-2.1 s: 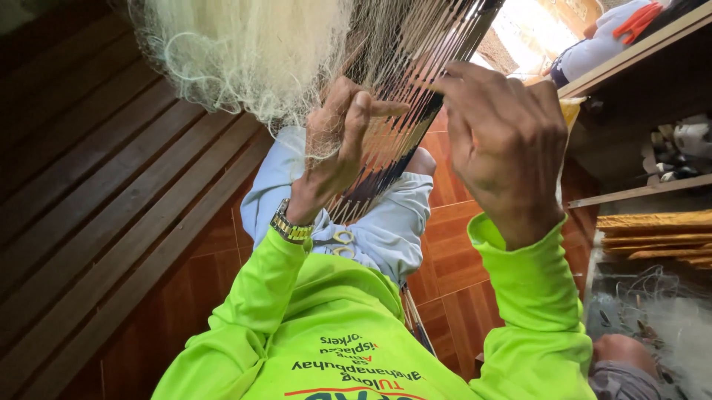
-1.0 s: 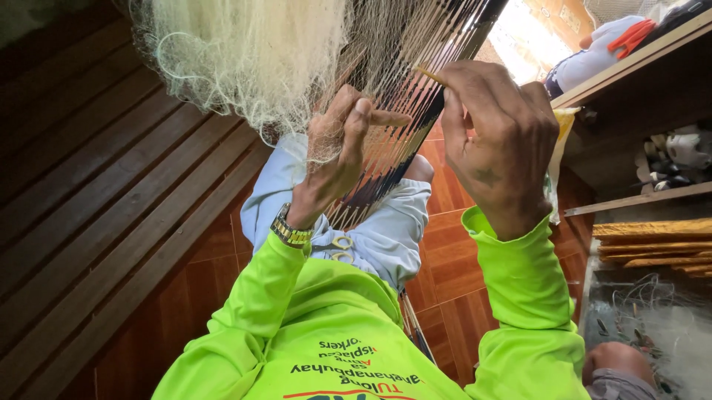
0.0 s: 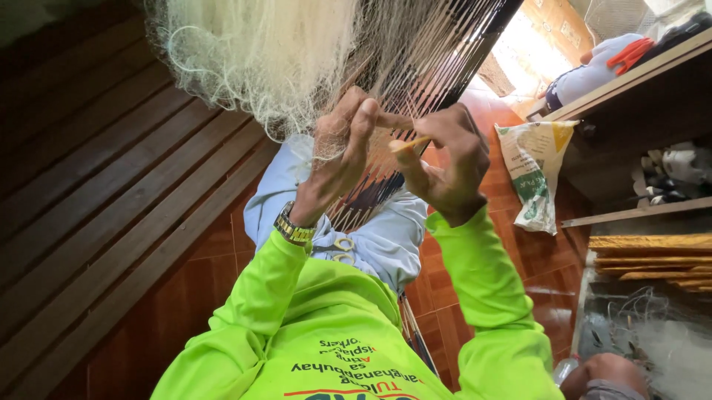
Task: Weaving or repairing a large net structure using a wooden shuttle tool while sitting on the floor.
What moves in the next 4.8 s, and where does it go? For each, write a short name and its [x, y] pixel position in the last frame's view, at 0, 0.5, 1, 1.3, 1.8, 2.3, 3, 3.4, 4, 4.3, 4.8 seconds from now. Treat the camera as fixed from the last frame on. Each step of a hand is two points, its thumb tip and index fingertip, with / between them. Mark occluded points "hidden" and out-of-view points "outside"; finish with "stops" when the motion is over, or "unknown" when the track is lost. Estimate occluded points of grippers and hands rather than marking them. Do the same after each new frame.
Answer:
wooden netting shuttle: [414, 142] [496, 187] [532, 193] [460, 191] [450, 242] [377, 252] [454, 128] [436, 115] stops
white nylon fishing net: [284, 60] [282, 65] [283, 73] [283, 77] [286, 80] [288, 78] [280, 86] stops
left hand: [364, 97]/[378, 117] [372, 117]/[368, 128] [375, 120]/[373, 130] [374, 119]/[372, 125] [384, 126]/[374, 129] [378, 120]/[374, 131] [387, 123]/[374, 127] [381, 121]/[377, 126] [380, 117]/[375, 126] [381, 119]/[377, 130] [386, 113]/[375, 131]
right hand: [392, 144]/[418, 115] [542, 219]/[524, 185] [557, 176]/[535, 173] [430, 182]/[433, 152] [406, 216]/[402, 200] [366, 222]/[349, 209] [454, 124]/[445, 112] [433, 114]/[422, 106] [428, 115]/[425, 110] stops

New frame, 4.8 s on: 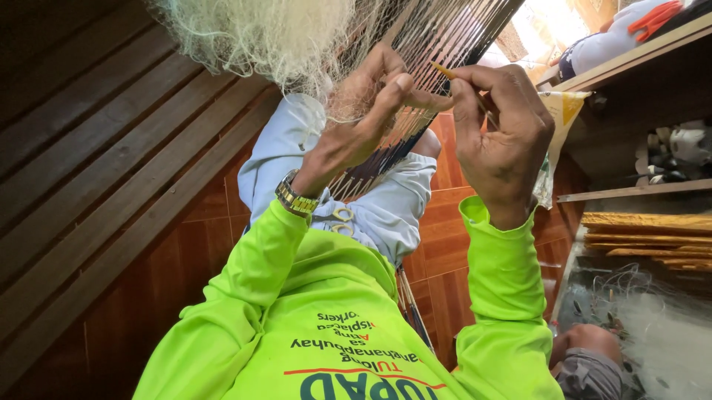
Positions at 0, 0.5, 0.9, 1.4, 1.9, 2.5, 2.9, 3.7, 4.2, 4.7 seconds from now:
wooden netting shuttle: [465, 84] [450, 84] [443, 82] [425, 83] [373, 224] [431, 258] [401, 254] [439, 141] [464, 66] [445, 64]
white nylon fishing net: [287, 40] [284, 42] [283, 42] [288, 34] [290, 30] [297, 30] [292, 33] [279, 18] [277, 19] [272, 19]
left hand: [411, 75]/[394, 96] [401, 70]/[395, 93] [415, 73]/[399, 93] [417, 84]/[427, 98] [420, 82]/[408, 99] [419, 77]/[398, 91] [430, 78]/[393, 85] [394, 59]/[391, 82] [394, 57]/[431, 82] [388, 64]/[427, 90]
right hand: [460, 79]/[456, 75] [447, 82]/[444, 80] [450, 85]/[446, 82] [430, 88]/[436, 67] [358, 208]/[368, 212] [432, 259]/[416, 256] [412, 253]/[395, 256] [463, 137]/[448, 129] [465, 74]/[450, 59] [450, 61]/[439, 45]

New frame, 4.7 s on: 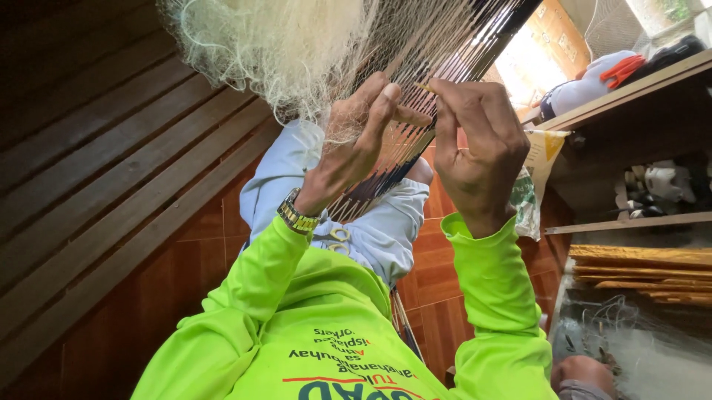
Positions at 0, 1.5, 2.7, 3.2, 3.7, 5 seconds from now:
wooden netting shuttle: [439, 96] hidden [512, 231] [464, 245] [458, 247] hidden
left hand: [392, 93]/[424, 117] [403, 105]/[423, 113] [393, 98]/[418, 112] [397, 100]/[409, 117] [414, 105]/[393, 117] [397, 91]/[421, 109]
right hand: [443, 93]/[434, 79] [511, 135]/[501, 127] [488, 205]/[474, 196] [443, 226]/[432, 224] [420, 232]/[413, 224] [449, 133]/[437, 109]

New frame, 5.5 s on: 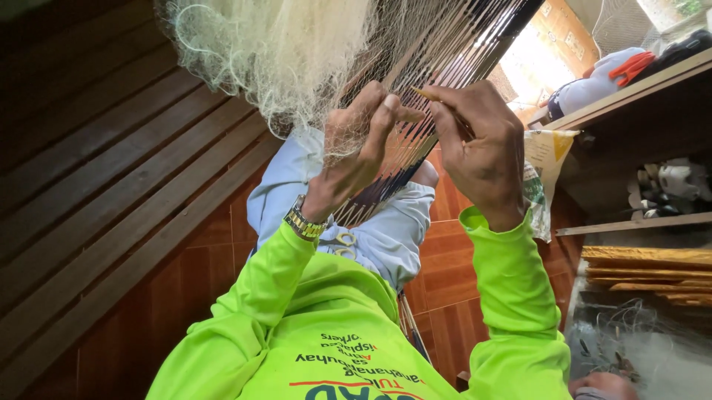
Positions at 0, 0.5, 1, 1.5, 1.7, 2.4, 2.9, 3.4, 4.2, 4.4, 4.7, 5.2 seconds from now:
wooden netting shuttle: [445, 106] [446, 105] [463, 110] [480, 136] [496, 144] [495, 174] [570, 234] [464, 168] [495, 179] [484, 184] [488, 173] [457, 172]
white nylon fishing net: [294, 58] [292, 61] [298, 57] [320, 53] [327, 59] [329, 61] [321, 63] [316, 65] [323, 70] [318, 71] [312, 72] [311, 65]
left hand: [391, 100]/[422, 114] [388, 96]/[416, 116] [425, 104]/[437, 134] [443, 124]/[446, 152] [451, 144]/[443, 155] [424, 137]/[421, 148] [413, 127]/[401, 136] [402, 119]/[396, 131] [426, 128]/[407, 136] [426, 128]/[407, 137] [414, 121]/[401, 127] [418, 122]/[404, 129]
right hand: [436, 103]/[425, 86] [432, 98]/[432, 90] [458, 106]/[471, 95] [469, 137]/[472, 124] [495, 158]/[498, 152] [490, 195]/[506, 191] [595, 244]/[594, 230] [455, 172]/[442, 150] [464, 165]/[452, 163] [453, 172]/[443, 170] [468, 163]/[455, 154] [470, 171]/[462, 173]

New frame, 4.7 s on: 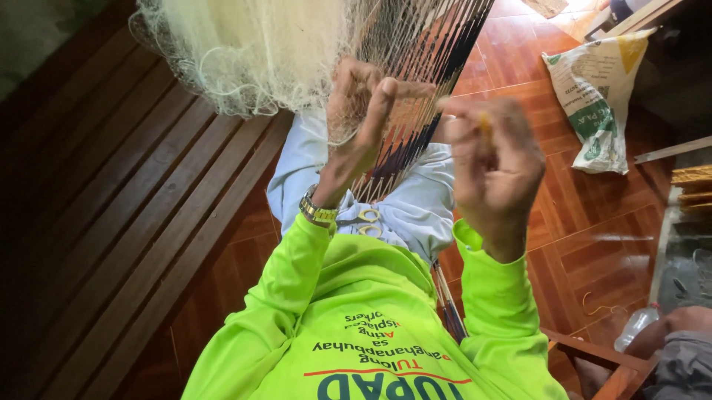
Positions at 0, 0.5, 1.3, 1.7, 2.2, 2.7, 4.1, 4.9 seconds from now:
wooden netting shuttle: [485, 127] [452, 131] [443, 77] [429, 54] [416, 65] [392, 91] [214, 351] [270, 331]
white nylon fishing net: [267, 58] [261, 51] [257, 47] [257, 53] [255, 56] [258, 54] [261, 61] [253, 61]
left hand: [391, 84]/[383, 93] [393, 84]/[385, 95] [394, 79]/[375, 89] [381, 75]/[362, 88] [387, 79]/[365, 92] [392, 90]/[377, 94] [394, 81]/[376, 89] [360, 71]/[363, 88]
right hand: [457, 120]/[444, 112] [467, 128]/[459, 132] [458, 75]/[445, 71] [454, 49]/[432, 50] [432, 47]/[420, 59] [403, 89]/[401, 62] [198, 340]/[163, 386] [291, 297]/[270, 306]

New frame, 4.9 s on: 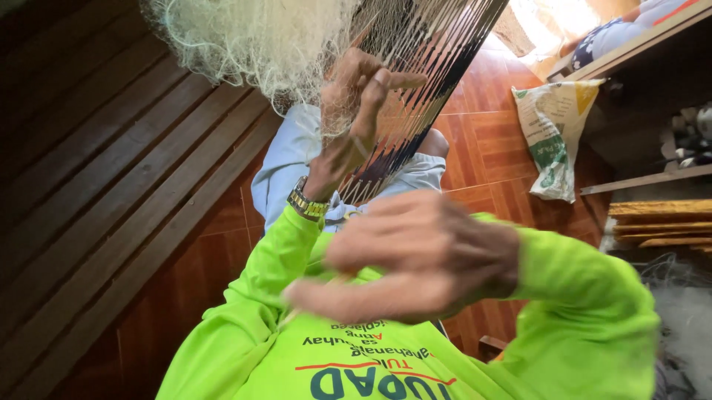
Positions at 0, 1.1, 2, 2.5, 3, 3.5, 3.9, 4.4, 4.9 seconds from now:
wooden netting shuttle: [291, 316] [433, 54] [425, 78] [407, 95] [574, 140] [549, 100] [503, 125] [553, 136] [579, 164]
left hand: [383, 72]/[380, 89] [386, 79]/[396, 93] [389, 84]/[406, 106] [397, 89]/[394, 99] [404, 83]/[389, 100] [405, 83]/[408, 94] [405, 82]/[420, 89] [405, 79]/[408, 86] [407, 86]/[417, 95]
right hand: [312, 283]/[294, 290] [444, 36]/[435, 43] [437, 63]/[434, 72] [412, 90]/[411, 76] [607, 159]/[597, 127] [514, 75]/[516, 57] [469, 115]/[471, 126] [479, 117]/[477, 121] [495, 130]/[491, 135]

